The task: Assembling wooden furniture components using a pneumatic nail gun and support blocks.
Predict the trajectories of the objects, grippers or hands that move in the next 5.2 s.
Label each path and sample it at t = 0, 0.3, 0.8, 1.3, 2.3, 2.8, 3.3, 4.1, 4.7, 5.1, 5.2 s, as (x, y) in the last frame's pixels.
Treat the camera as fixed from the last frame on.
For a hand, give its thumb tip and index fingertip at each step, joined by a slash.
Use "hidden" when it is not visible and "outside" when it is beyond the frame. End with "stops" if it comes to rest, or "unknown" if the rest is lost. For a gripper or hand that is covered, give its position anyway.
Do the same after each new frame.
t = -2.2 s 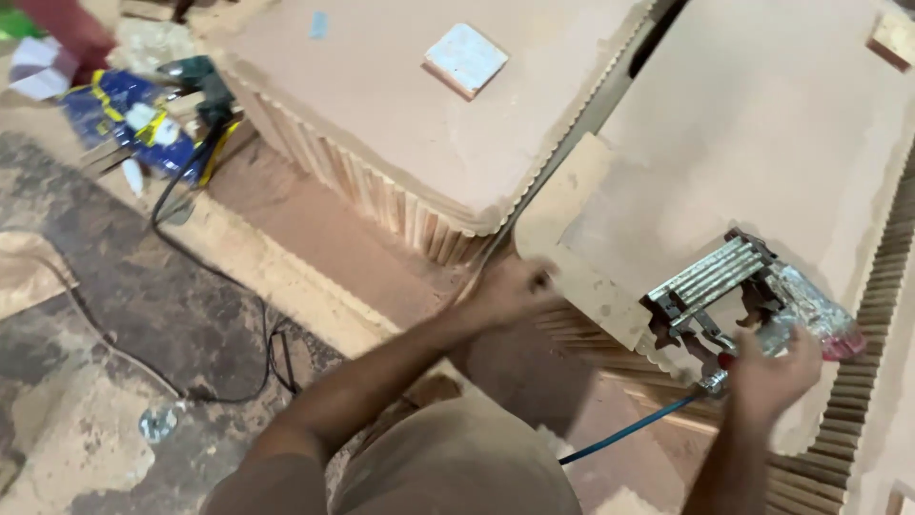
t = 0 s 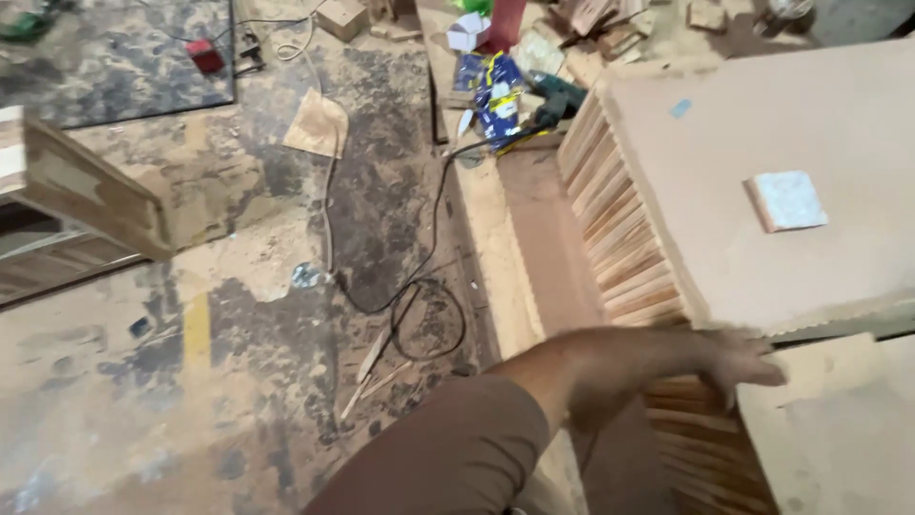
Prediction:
L-shaped wooden corner template: (786, 393) (768, 457) (761, 479) (757, 492) (754, 487) (749, 486) (742, 487) (751, 498) (763, 499) (734, 496) (727, 493)
square wooden block with holes, orange stain: (786, 202) (786, 202) (786, 202) (786, 202) (786, 202) (786, 202) (786, 202) (786, 202) (786, 202) (786, 202) (793, 257)
left hand: (723, 402)/(779, 369) (746, 455)/(783, 405) (812, 424)/(839, 370) (818, 439)/(835, 403) (819, 442)/(838, 409) (814, 440)/(836, 409) (802, 435)/(820, 408) (815, 443)/(851, 403) (815, 445)/(850, 410) (820, 324)/(843, 251) (800, 303)/(834, 221)
right hand: (764, 506)/(790, 498) outside outside outside outside outside outside outside outside outside outside

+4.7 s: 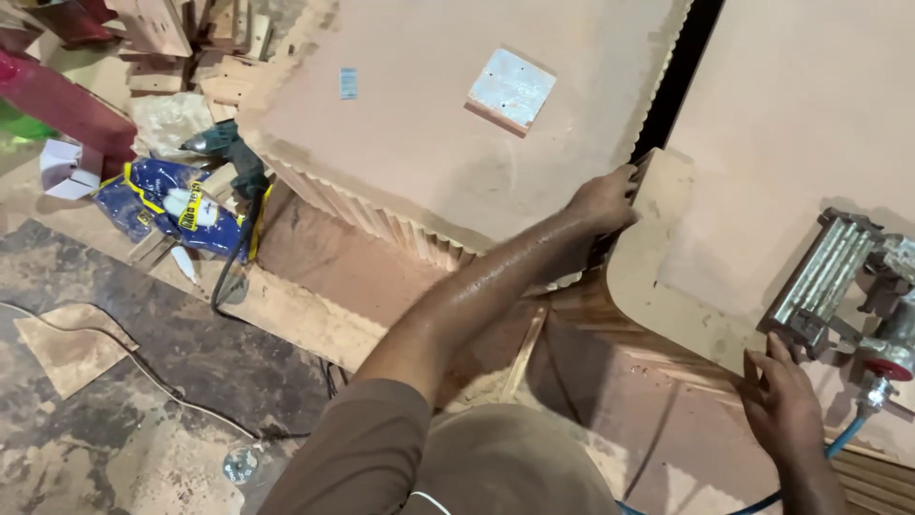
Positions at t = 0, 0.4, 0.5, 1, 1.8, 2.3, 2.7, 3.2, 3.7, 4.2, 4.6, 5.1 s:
pneumatic nail gun: (858, 286) (858, 286) (858, 286) (858, 286) (858, 286) (858, 286) (858, 286) (858, 286) (863, 279) (891, 295) outside (901, 294)
L-shaped wooden corner template: (639, 286) (626, 298) (620, 301) (647, 292) (632, 288) (634, 289) (630, 283) (617, 276) (613, 282) (616, 289) stops
square wooden block with holes, orange stain: (510, 90) (510, 90) (511, 93) (625, 198) (723, 253) (703, 261) (695, 256) (685, 256) stops
left hand: (634, 219)/(633, 171) (558, 139)/(520, 71) (532, 136)/(492, 54) (611, 205)/(581, 134) (632, 301)/(632, 240) (631, 301)/(633, 241) (628, 298)/(631, 242) (650, 260)/(622, 186) (642, 259)/(616, 185) (645, 268)/(624, 194) stops
right hand: (734, 381)/(752, 353) (729, 389)/(747, 361) (725, 389)/(743, 360) (749, 344)/(788, 302) (770, 239)/(775, 224) (712, 254)/(723, 244) (693, 254)/(716, 246) (820, 281)/(820, 276) (874, 310)/(869, 311) (899, 309)/(891, 305) outside (899, 344)/outside

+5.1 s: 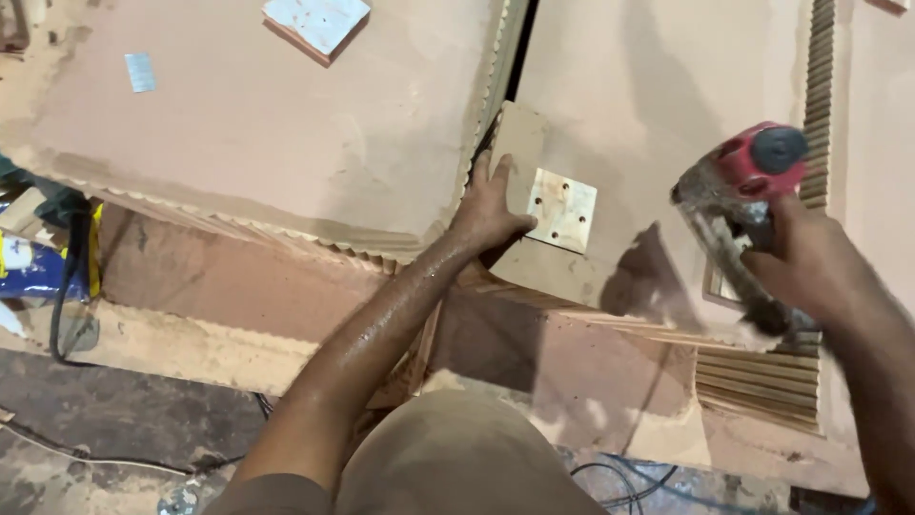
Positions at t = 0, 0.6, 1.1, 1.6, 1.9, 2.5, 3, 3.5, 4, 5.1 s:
pneumatic nail gun: (743, 207) (715, 210) (726, 220) (726, 220) (726, 220) (726, 220) (726, 220) (726, 220) (726, 220) (726, 210)
left hand: (533, 226)/(500, 153) (528, 224)/(493, 150) (563, 218)/(559, 172) (557, 220)/(556, 172) (520, 188)/(497, 140) (525, 188)/(500, 145) (525, 185)/(498, 121) (528, 188)/(495, 111) (554, 213)/(514, 139) (548, 215)/(512, 139)
right hand: (746, 254)/(755, 212) (678, 267)/(698, 220) (600, 315)/(624, 280) (603, 312)/(624, 277) (606, 308)/(621, 273) (611, 307)/(623, 272) (605, 301)/(622, 266) (608, 307)/(626, 271) (608, 310)/(625, 277) (699, 267)/(738, 207)

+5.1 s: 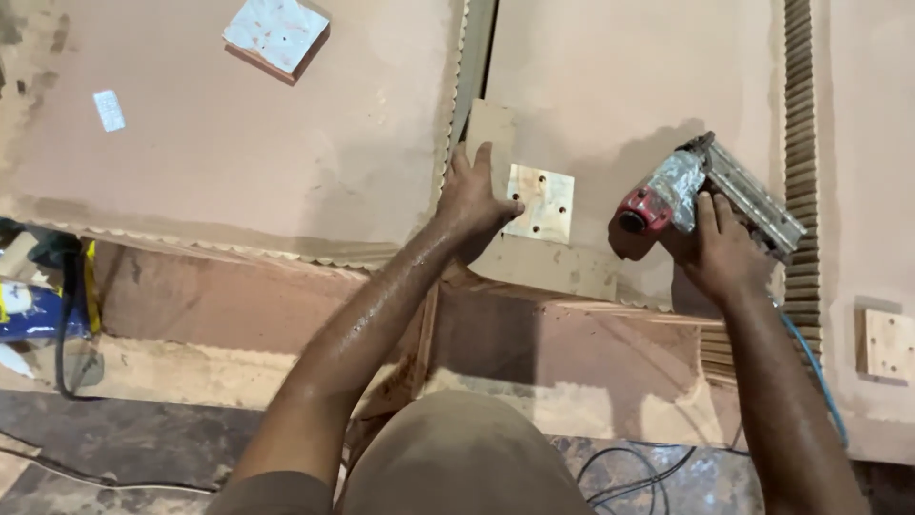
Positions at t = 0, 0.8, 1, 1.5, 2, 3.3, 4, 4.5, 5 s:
pneumatic nail gun: (701, 193) (671, 195) (657, 194) (646, 176) (627, 182) (666, 236) (701, 201) (672, 192) (722, 226)
L-shaped wooden corner template: (489, 255) (491, 256) (488, 258) (492, 259) (495, 259) (498, 255) (486, 251) (481, 261) (451, 300)
left hand: (523, 211)/(482, 139) (525, 213)/(483, 143) (523, 213)/(485, 143) (514, 202)/(484, 145) (495, 174)/(463, 132) (496, 167)/(469, 130) (502, 182)/(452, 126) (491, 196)/(422, 119) (470, 243)/(368, 162)
right hand: (678, 252)/(712, 189) (666, 237)/(677, 198) (650, 230)/(651, 195) (638, 220)/(637, 191) (624, 229)/(617, 201) (659, 280)/(661, 250) (686, 241)/(712, 180) (664, 235)/(682, 207) (518, 334)/(530, 261)

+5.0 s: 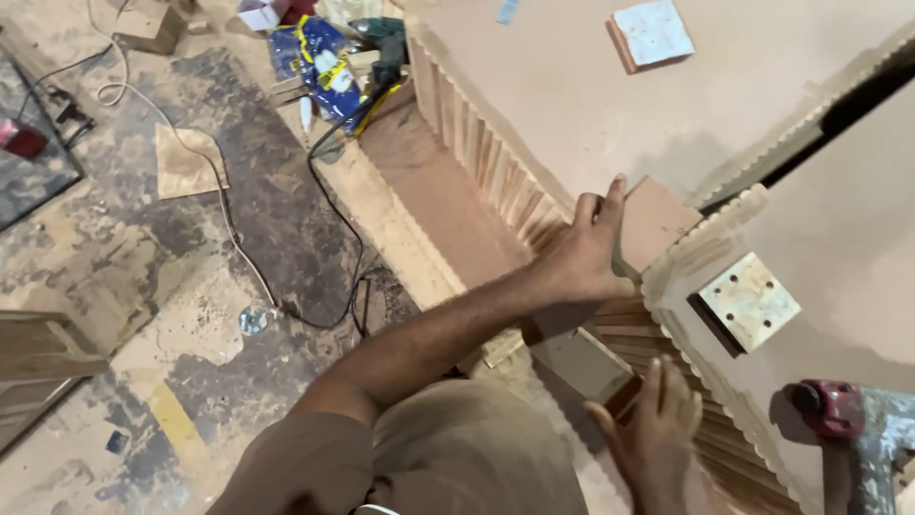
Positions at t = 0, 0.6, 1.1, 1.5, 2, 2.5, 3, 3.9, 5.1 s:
L-shaped wooden corner template: (569, 329) (479, 261) (518, 229) (553, 240) (614, 303) (617, 289) stops
left hand: (631, 297)/(610, 176) (503, 189)/(475, 122) (425, 205)/(426, 180) (492, 304)/(527, 260) (546, 260)/(599, 239) (537, 250)/(592, 231) (529, 252)/(589, 229) (531, 244)/(589, 222) (541, 240)/(588, 223)
right hand: (591, 409)/(659, 364) (516, 339)/(558, 294) (502, 307)/(556, 279) (478, 303)/(510, 281) (562, 367)/(586, 358) (655, 281)/(698, 276) (657, 269)/(697, 253) (659, 265)/(686, 250) (658, 266)/(698, 237)

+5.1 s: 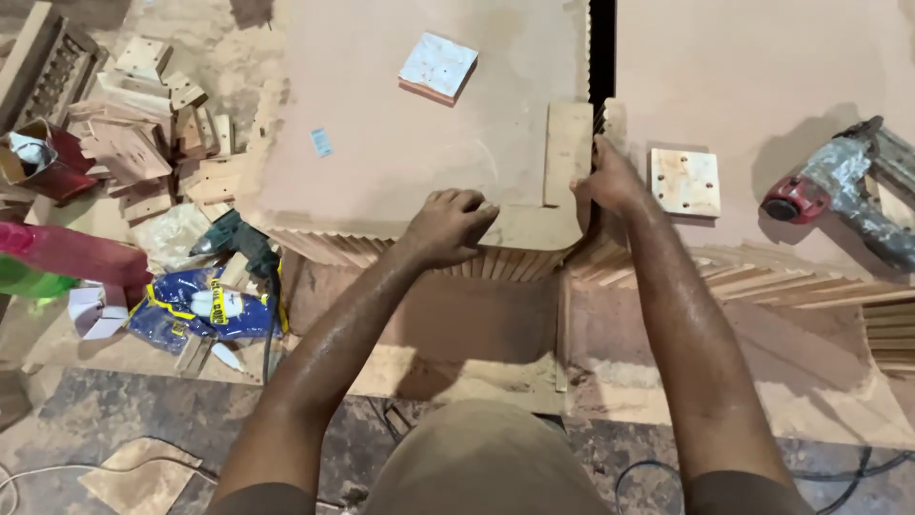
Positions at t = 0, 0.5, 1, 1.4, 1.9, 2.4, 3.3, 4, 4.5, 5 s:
L-shaped wooden corner template: (560, 222) (577, 220) (571, 228) (571, 232) (564, 241) (571, 230) (569, 226) (562, 229) (562, 233) (572, 213)
square wooden block with holes, grey grain: (437, 69) (437, 69) (437, 69) (437, 69) (437, 69) (433, 71) (518, 163) (520, 178) (520, 183) (529, 163)
left hand: (478, 248)/(496, 205) (477, 251)/(493, 204) (470, 258)/(489, 211) (466, 264)/(488, 217) (461, 267)/(481, 219) (467, 268)/(482, 221) (489, 171)/(477, 114) (492, 182)/(490, 138) (491, 187)/(482, 167) (494, 233)/(506, 185)
right hand: (573, 184)/(577, 138) (595, 182)/(618, 142) (593, 184)/(617, 139) (584, 157)/(609, 111) (548, 139)/(586, 83) (448, 117)/(470, 35) (495, 123)/(546, 71) (576, 210)/(597, 183) (574, 210)/(599, 183) (582, 196)/(604, 163)

